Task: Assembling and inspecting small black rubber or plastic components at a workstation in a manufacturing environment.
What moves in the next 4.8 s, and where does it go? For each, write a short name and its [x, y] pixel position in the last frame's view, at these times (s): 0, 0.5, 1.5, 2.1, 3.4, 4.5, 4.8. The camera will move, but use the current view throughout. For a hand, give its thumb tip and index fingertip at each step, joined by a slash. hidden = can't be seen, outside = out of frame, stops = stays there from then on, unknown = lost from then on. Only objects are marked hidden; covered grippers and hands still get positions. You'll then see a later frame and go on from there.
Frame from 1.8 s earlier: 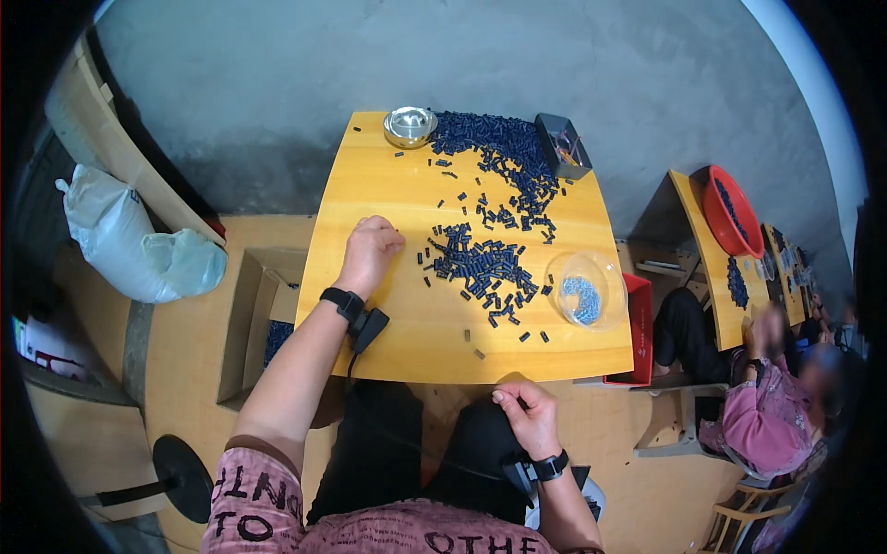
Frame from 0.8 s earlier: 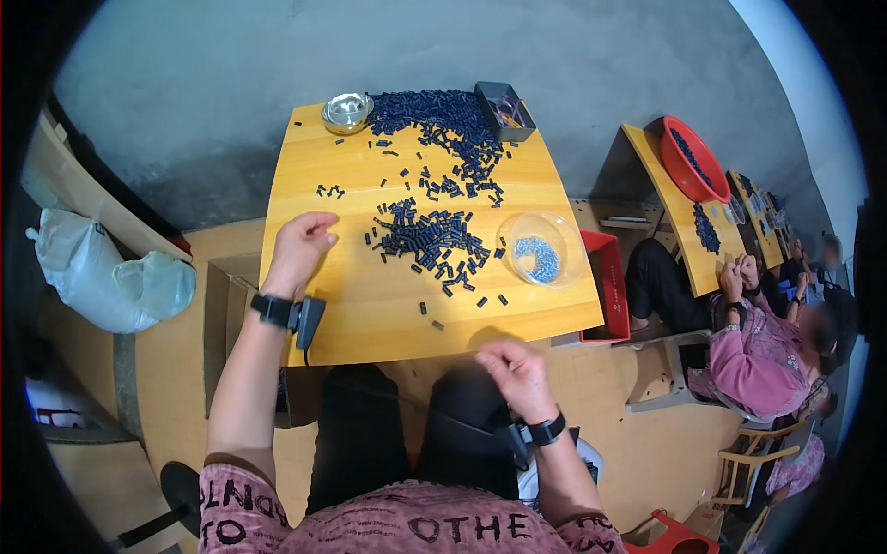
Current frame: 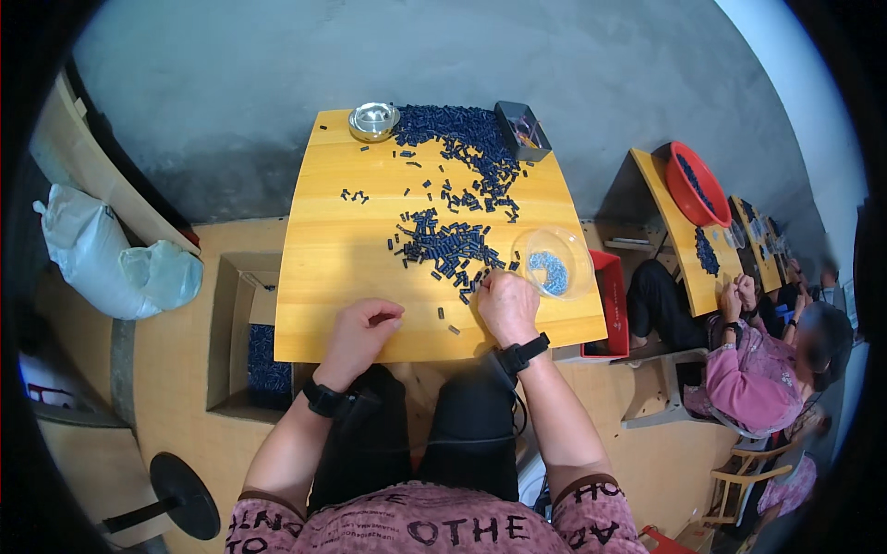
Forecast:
small dark plastic cap: [453, 330] [453, 330] [453, 330] [453, 330] [453, 330] [429, 308] [437, 364]
thin metal pin with blue tip: hidden hidden hidden hidden hidden [512, 328] [457, 367]
left hand: [396, 322]/[400, 313] [441, 306]/[446, 294] [366, 222]/[361, 196] [385, 255]/[385, 254] [388, 315]/[388, 309] [425, 309]/[423, 307] [430, 363]/[435, 356]
right hand: [485, 287]/[488, 287] [488, 277]/[495, 281] [541, 294]/[544, 292] [559, 295]/[561, 292] [545, 271]/[548, 269] [527, 330]/[524, 320] [470, 367]/[474, 350]

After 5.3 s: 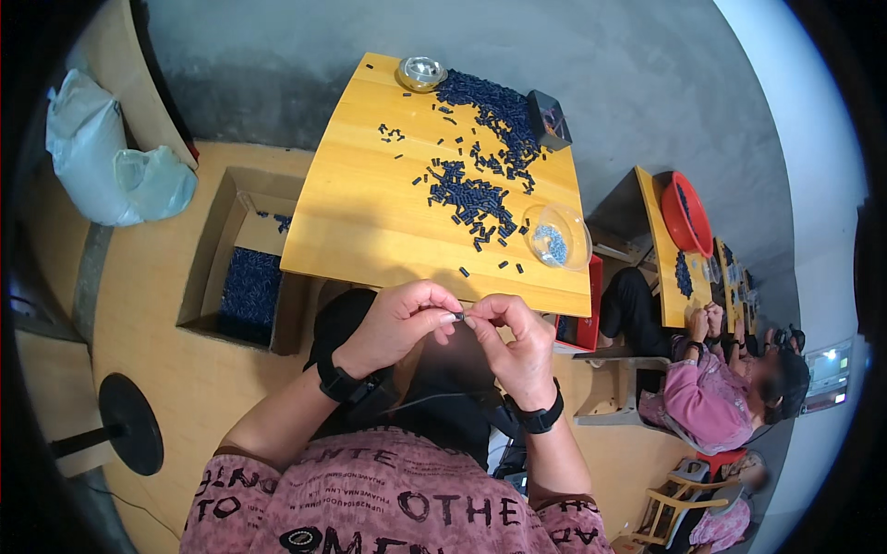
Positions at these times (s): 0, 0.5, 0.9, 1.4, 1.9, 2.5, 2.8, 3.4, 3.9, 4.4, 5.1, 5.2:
small dark plastic cap: [457, 316] [455, 320] [457, 324] [461, 331] [444, 320] [382, 263] [385, 263] [426, 288] [482, 352] [501, 374] [497, 390] [497, 392]
small black plastic sleeve: hidden hidden hidden hidden hidden [431, 204] [431, 207] [457, 310] [485, 361] [504, 380] [498, 393] [498, 394]
left hand: [448, 317]/[457, 312] [446, 317]/[452, 317] [447, 324]/[453, 321] [449, 325]/[456, 326] [435, 318]/[439, 320] [372, 263]/[376, 262] [375, 269]/[379, 261] [412, 287]/[419, 276] [465, 347]/[472, 340] [483, 369]/[491, 360] [482, 382]/[493, 382] [483, 385]/[494, 387]
right hand: [476, 319]/[483, 309] [472, 323]/[478, 320] [470, 327]/[480, 326] [472, 333]/[466, 324] [448, 321]/[447, 317] [443, 209]/[437, 200] [440, 212]/[434, 203] [463, 311]/[463, 298] [493, 370]/[499, 356] [509, 394]/[520, 382] [501, 402]/[512, 395] [500, 403]/[511, 396]

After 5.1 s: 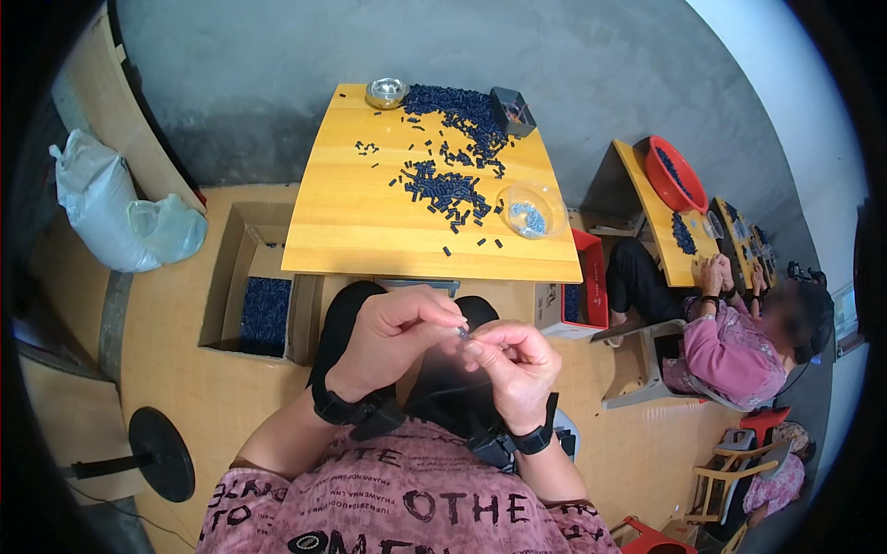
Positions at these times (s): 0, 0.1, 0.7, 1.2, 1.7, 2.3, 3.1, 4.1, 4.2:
small dark plastic cap: [462, 331] [462, 333] [459, 318] [444, 282] [421, 227] hidden hidden hidden hidden
left hand: [449, 328]/[457, 325] [450, 330]/[459, 329] [446, 320]/[457, 311] [434, 283]/[442, 277] [417, 229]/[418, 220] [423, 230]/[419, 219] [425, 232]/[425, 225] [270, 260]/[267, 249] [278, 255]/[277, 244]
right hand: [473, 348]/[482, 339] [472, 349]/[481, 340] [465, 336]/[474, 325] [443, 297]/[449, 294] [422, 233]/[431, 229] [424, 228]/[432, 227] [424, 235]/[434, 232] [477, 220]/[476, 217] [487, 218]/[485, 215]

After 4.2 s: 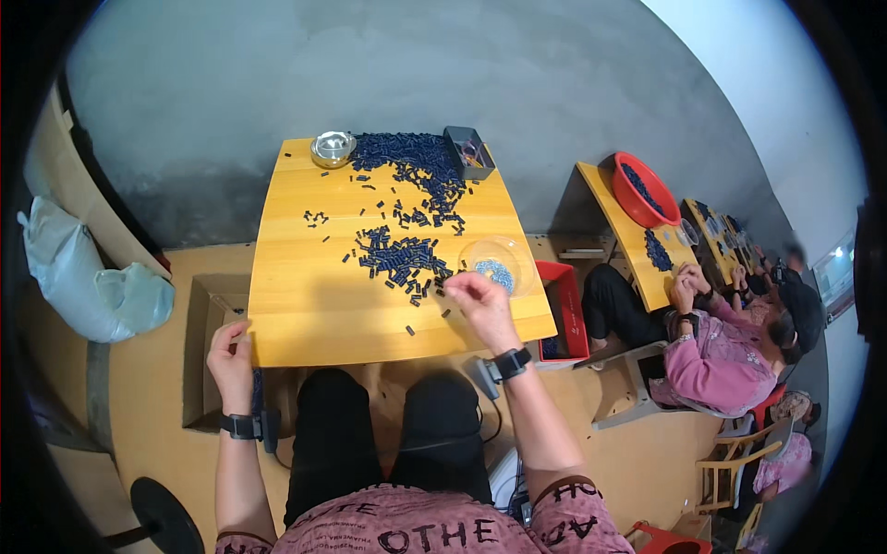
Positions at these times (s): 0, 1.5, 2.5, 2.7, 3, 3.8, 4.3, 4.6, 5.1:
small dark plastic cap: [409, 330] [411, 331] [383, 341] [385, 345] [379, 349] [387, 342] [398, 346] [408, 367] [381, 380]
thin metal pin with blue tip: hidden hidden hidden hidden hidden hidden [483, 281] [449, 346] [404, 374]
left hand: [244, 341]/[241, 330] [403, 336]/[409, 328] [380, 347]/[384, 339] [382, 352]/[385, 343] [375, 355]/[377, 347] [382, 351]/[384, 343] [392, 353]/[395, 344] [406, 375]/[409, 362] [380, 382]/[392, 370]
right hand: [450, 287]/[448, 284] [488, 270]/[490, 268] [515, 265]/[512, 265] [512, 266]/[512, 266] [498, 268]/[495, 264] [479, 275]/[479, 273] [490, 279]/[488, 275] [458, 344]/[452, 335] [422, 380]/[418, 369]

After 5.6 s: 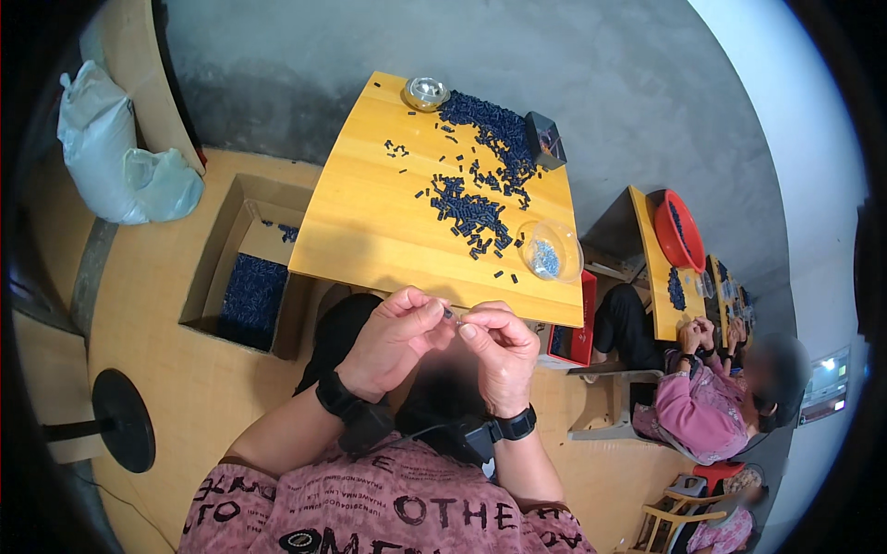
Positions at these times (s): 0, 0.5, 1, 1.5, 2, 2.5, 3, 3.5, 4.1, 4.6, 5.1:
small dark plastic cap: [446, 313] [455, 319] [447, 323] [442, 323] [442, 320] [406, 284] [396, 280] [391, 276] [402, 280] [454, 329] [464, 350]
small black plastic sleeve: hidden hidden hidden hidden hidden hidden hidden [445, 225] [443, 272] [461, 343] [471, 364]
left hand: [433, 306]/[435, 308] [441, 315]/[446, 314] [438, 324]/[441, 320] [432, 318]/[439, 316] [434, 321]/[438, 316] [399, 283]/[402, 278] [386, 281]/[389, 274] [382, 280]/[389, 273] [389, 280]/[397, 274] [438, 325]/[449, 318] [450, 346]/[457, 343]
right hand: [461, 331]/[469, 320] [464, 328]/[470, 318] [456, 331]/[462, 326] [450, 336]/[449, 326] [448, 330]/[446, 324] [456, 258]/[453, 252] [460, 235]/[454, 228] [453, 226]/[451, 222] [447, 276]/[450, 264] [469, 358]/[478, 343] [473, 376]/[483, 373]

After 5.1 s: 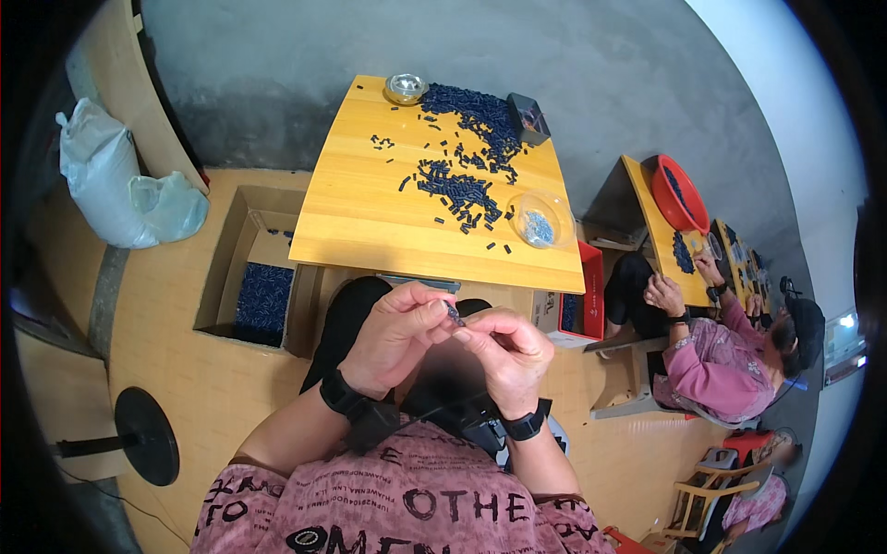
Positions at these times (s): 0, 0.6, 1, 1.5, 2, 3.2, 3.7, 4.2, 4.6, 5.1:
small dark plastic cap: [450, 309] [451, 318] [449, 314] [435, 290] [425, 255] hidden hidden hidden hidden hidden
small black plastic sleeve: [459, 321] [455, 329] [450, 321] [437, 296] [427, 258] hidden hidden hidden hidden hidden
left hand: [436, 305]/[443, 302] [442, 318]/[444, 314] [444, 315]/[446, 313] [428, 289]/[438, 284] [419, 252]/[424, 247] [429, 224]/[431, 219] [433, 229]/[430, 227] [453, 249]/[450, 228] [455, 252]/[454, 230] [450, 237]/[444, 231]
right hand: [462, 334]/[471, 330] [455, 341]/[465, 337] [448, 332]/[459, 328] [439, 303]/[450, 300] [429, 262]/[437, 261] [437, 231]/[439, 233] [441, 231]/[443, 235] [451, 240]/[450, 239] stops

